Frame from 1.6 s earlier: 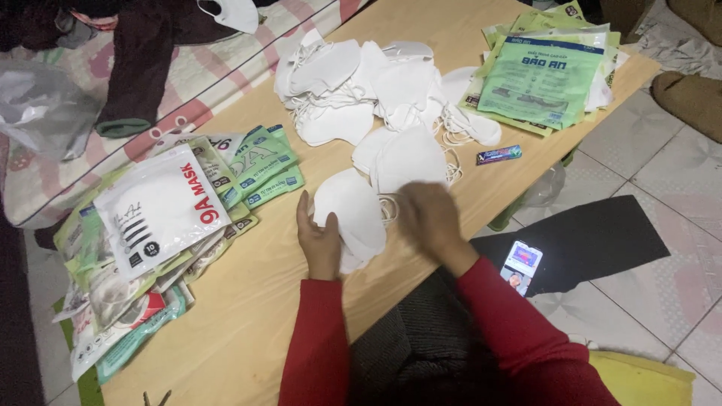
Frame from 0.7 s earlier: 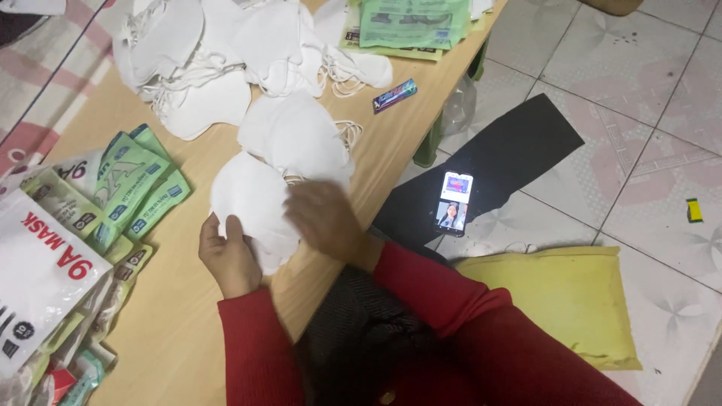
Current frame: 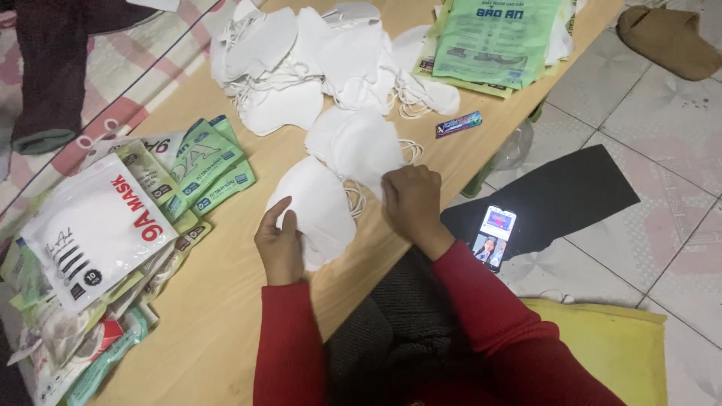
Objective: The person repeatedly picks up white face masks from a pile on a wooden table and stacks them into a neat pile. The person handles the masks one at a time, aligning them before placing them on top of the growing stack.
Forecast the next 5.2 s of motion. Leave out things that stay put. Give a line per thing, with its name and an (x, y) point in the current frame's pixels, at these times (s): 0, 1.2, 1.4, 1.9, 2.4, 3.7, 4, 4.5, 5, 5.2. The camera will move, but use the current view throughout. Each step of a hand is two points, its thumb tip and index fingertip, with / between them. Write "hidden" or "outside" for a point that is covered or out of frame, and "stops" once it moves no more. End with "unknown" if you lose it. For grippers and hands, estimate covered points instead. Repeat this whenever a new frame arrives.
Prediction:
stack of white face masks: (314, 212) (310, 208) (311, 211) (315, 214) (321, 210) (320, 207) (314, 207) (242, 208) (288, 201) (285, 203)
white face mask: hidden (365, 142) (380, 148) (315, 203) (320, 205) hidden hidden hidden hidden hidden
white face mask: hidden hidden hidden hidden hidden (359, 138) (311, 194) hidden hidden hidden
bunch of white face masks: hidden hidden hidden hidden hidden hidden hidden (292, 208) (334, 146) (347, 123)
left hand: (290, 218)/(284, 203) (281, 205)/(281, 207) (288, 206)/(258, 194) (289, 207)/(294, 202) (298, 211)/(271, 189) (286, 203)/(286, 199) (294, 205)/(292, 198) (230, 219)/(237, 208) (265, 209)/(257, 197) (260, 211)/(255, 201)
right hand: (385, 182)/(383, 180) (377, 178)/(369, 163) (394, 168)/(394, 151) (326, 216)/(321, 196) (378, 177)/(377, 168) (383, 168)/(378, 157) (329, 221)/(321, 214) (337, 228)/(309, 202) (389, 160)/(376, 123) (409, 137)/(405, 109)

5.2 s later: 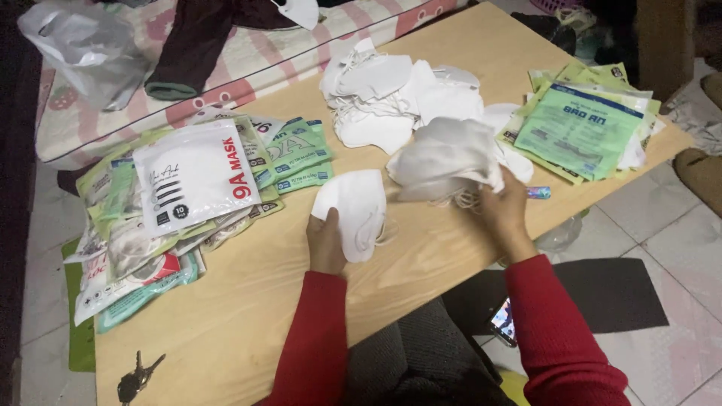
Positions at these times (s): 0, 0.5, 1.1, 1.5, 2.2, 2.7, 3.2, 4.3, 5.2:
stack of white face masks: (353, 211) (349, 213) (361, 215) (367, 218) (365, 218) (367, 221) (368, 220) (369, 226) (364, 208)
bunch of white face masks: (447, 158) (445, 179) (438, 183) (444, 180) stops
white face mask: hidden hidden (449, 179) (455, 189) (366, 216) hidden hidden hidden hidden
white face mask: hidden hidden hidden hidden (446, 176) (431, 185) (370, 218) hidden hidden
white face mask: hidden hidden hidden hidden hidden hidden hidden (394, 205) (365, 204)
left hand: (331, 209)/(326, 201) (327, 211)/(322, 204) (340, 214)/(325, 198) (350, 217)/(359, 203) (340, 212)/(341, 203) (354, 210)/(355, 199) (344, 212)/(339, 198) (354, 209)/(360, 204) (321, 193)/(331, 190)
right hand: (486, 187)/(488, 163) (474, 216)/(475, 177) (446, 214)/(449, 197) (457, 199)/(456, 194) (447, 218)/(453, 202) (419, 219)/(417, 215) (461, 218)/(466, 199) (385, 227)/(388, 221) (461, 234)/(465, 215)

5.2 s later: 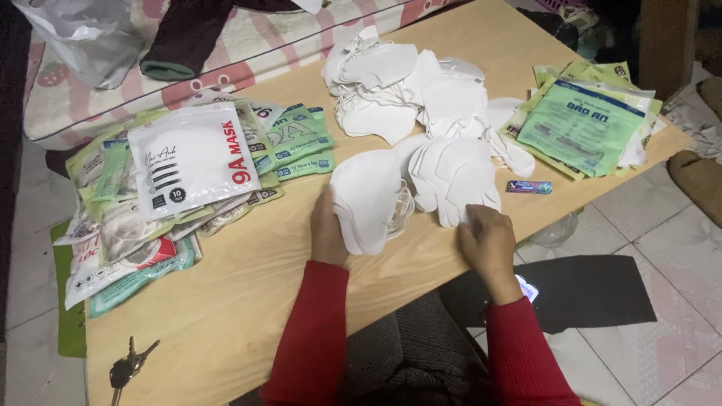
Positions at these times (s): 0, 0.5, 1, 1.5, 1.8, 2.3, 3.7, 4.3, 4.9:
stack of white face masks: (368, 200) (377, 207) (375, 205) (379, 200) (378, 200) (375, 204) (375, 218) (379, 214) (385, 218)
white face mask: (474, 185) (474, 185) (481, 185) (485, 184) (408, 192) (374, 203) hidden hidden hidden
white face mask: hidden hidden hidden hidden hidden hidden (467, 174) (385, 209) (386, 214)
left hand: (325, 184)/(334, 181) (361, 205)/(358, 189) (359, 201)/(357, 189) (365, 197)/(363, 187) (364, 205)/(370, 190) (357, 199)/(356, 192) (365, 204)/(359, 200) (359, 202)/(360, 195) (358, 190)/(367, 189)
right hand: (464, 229)/(468, 210) (466, 224)/(468, 214) (476, 218)/(475, 211) (471, 223)/(474, 208) (411, 233)/(412, 209) (467, 209)/(470, 194) (476, 209)/(474, 199) (386, 250)/(385, 230) (432, 222)/(433, 202)

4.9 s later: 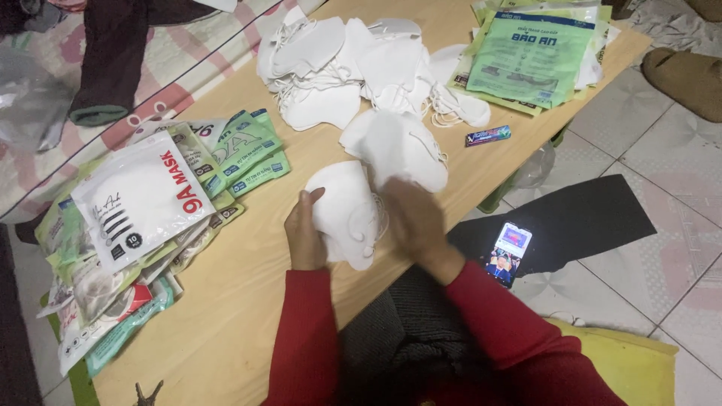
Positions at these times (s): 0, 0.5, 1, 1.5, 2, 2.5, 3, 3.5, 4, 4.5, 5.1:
stack of white face masks: (344, 212) (346, 214) (349, 217) (347, 220) (349, 220) (353, 228) (345, 208) (353, 209) (352, 215) (353, 214) (361, 217)
white face mask: hidden (407, 152) (416, 151) (424, 150) (426, 145) (426, 145) (426, 145) (418, 140) (408, 145) (407, 155) (367, 208)
white face mask: hidden hidden hidden hidden (372, 151) (368, 172) (346, 206) (353, 208) (352, 214) (353, 214) hidden
left hand: (307, 191)/(320, 187) (327, 206)/(293, 187) (328, 210)/(326, 196) (322, 207)/(317, 194) (324, 210)/(320, 196) (322, 198)/(327, 195) (314, 202)/(317, 200) (325, 199)/(323, 196) (322, 203)/(307, 183) (324, 194)/(330, 192) (338, 208)/(322, 185)
right hand: (390, 206)/(387, 184) (431, 182)/(424, 160) unknown

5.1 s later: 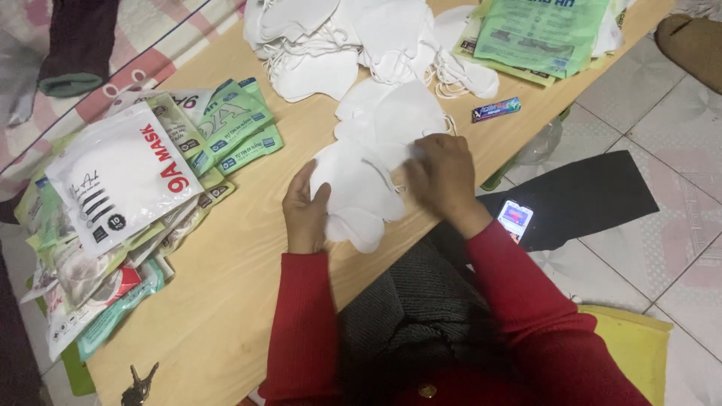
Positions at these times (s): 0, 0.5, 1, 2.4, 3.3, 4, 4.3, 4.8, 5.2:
stack of white face masks: (352, 197) (349, 196) (347, 195) (344, 189) (348, 194) (344, 193) (355, 197) (310, 182) (290, 178)
white face mask: (406, 118) (406, 120) (405, 118) (344, 179) hidden hidden hidden hidden hidden
white face mask: hidden hidden hidden (388, 128) (403, 130) (337, 190) (339, 188) (309, 179) hidden
bunch of white face masks: hidden hidden hidden hidden hidden hidden hidden (355, 210) (365, 169)
left hand: (327, 188)/(310, 163) (327, 189)/(322, 172) (324, 187)/(322, 173) (321, 182)/(325, 175) (322, 187)/(296, 159) (280, 170)/(323, 172) (321, 181)/(326, 182) (277, 176)/(280, 170) (259, 177)/(265, 171)
right hand: (411, 162)/(412, 153) (418, 158)/(423, 141) (425, 144)/(421, 140) (368, 196)/(365, 188) (433, 116)/(439, 77) (358, 224)/(377, 237) (366, 174)/(367, 187) (348, 179)/(365, 142) (367, 157)/(400, 113)

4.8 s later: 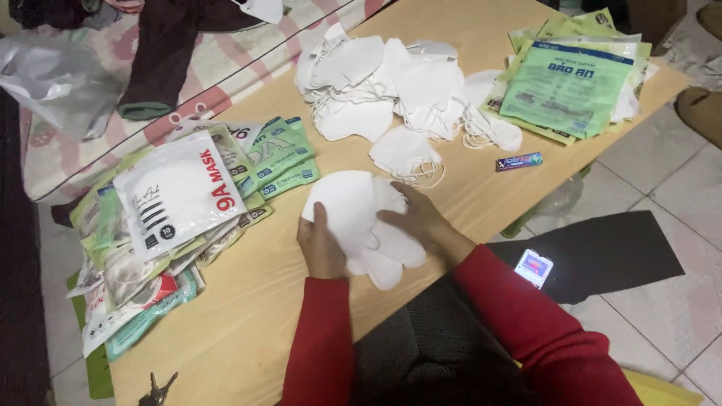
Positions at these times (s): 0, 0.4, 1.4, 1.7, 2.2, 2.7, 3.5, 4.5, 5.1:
stack of white face masks: (345, 212) (328, 206) (369, 229) (367, 230) (370, 226) (374, 223) stops
bunch of white face masks: (389, 237) (403, 200) (420, 174) stops
white face mask: hidden hidden (433, 152) (383, 212) (375, 221) hidden hidden hidden hidden
white face mask: hidden hidden hidden (440, 160) (439, 158) (383, 214) (380, 223) hidden hidden
white face mask: hidden hidden hidden hidden hidden hidden hidden (435, 160) (380, 222)
left hand: (317, 204)/(319, 199) (302, 203)/(306, 198) (350, 211)/(351, 204) (349, 210)/(351, 205) (350, 220)/(335, 203) (355, 209)/(353, 204) (352, 219)/(356, 204) (353, 219)/(354, 200) (361, 210)/(362, 205)
right hand: (380, 212)/(397, 181) (399, 194)/(430, 159) (460, 144)/(457, 136) (409, 200)/(408, 195) (446, 190)/(447, 178) (393, 238)/(385, 229) (449, 193)/(449, 182) (439, 213)/(441, 197) (398, 254)/(396, 241)

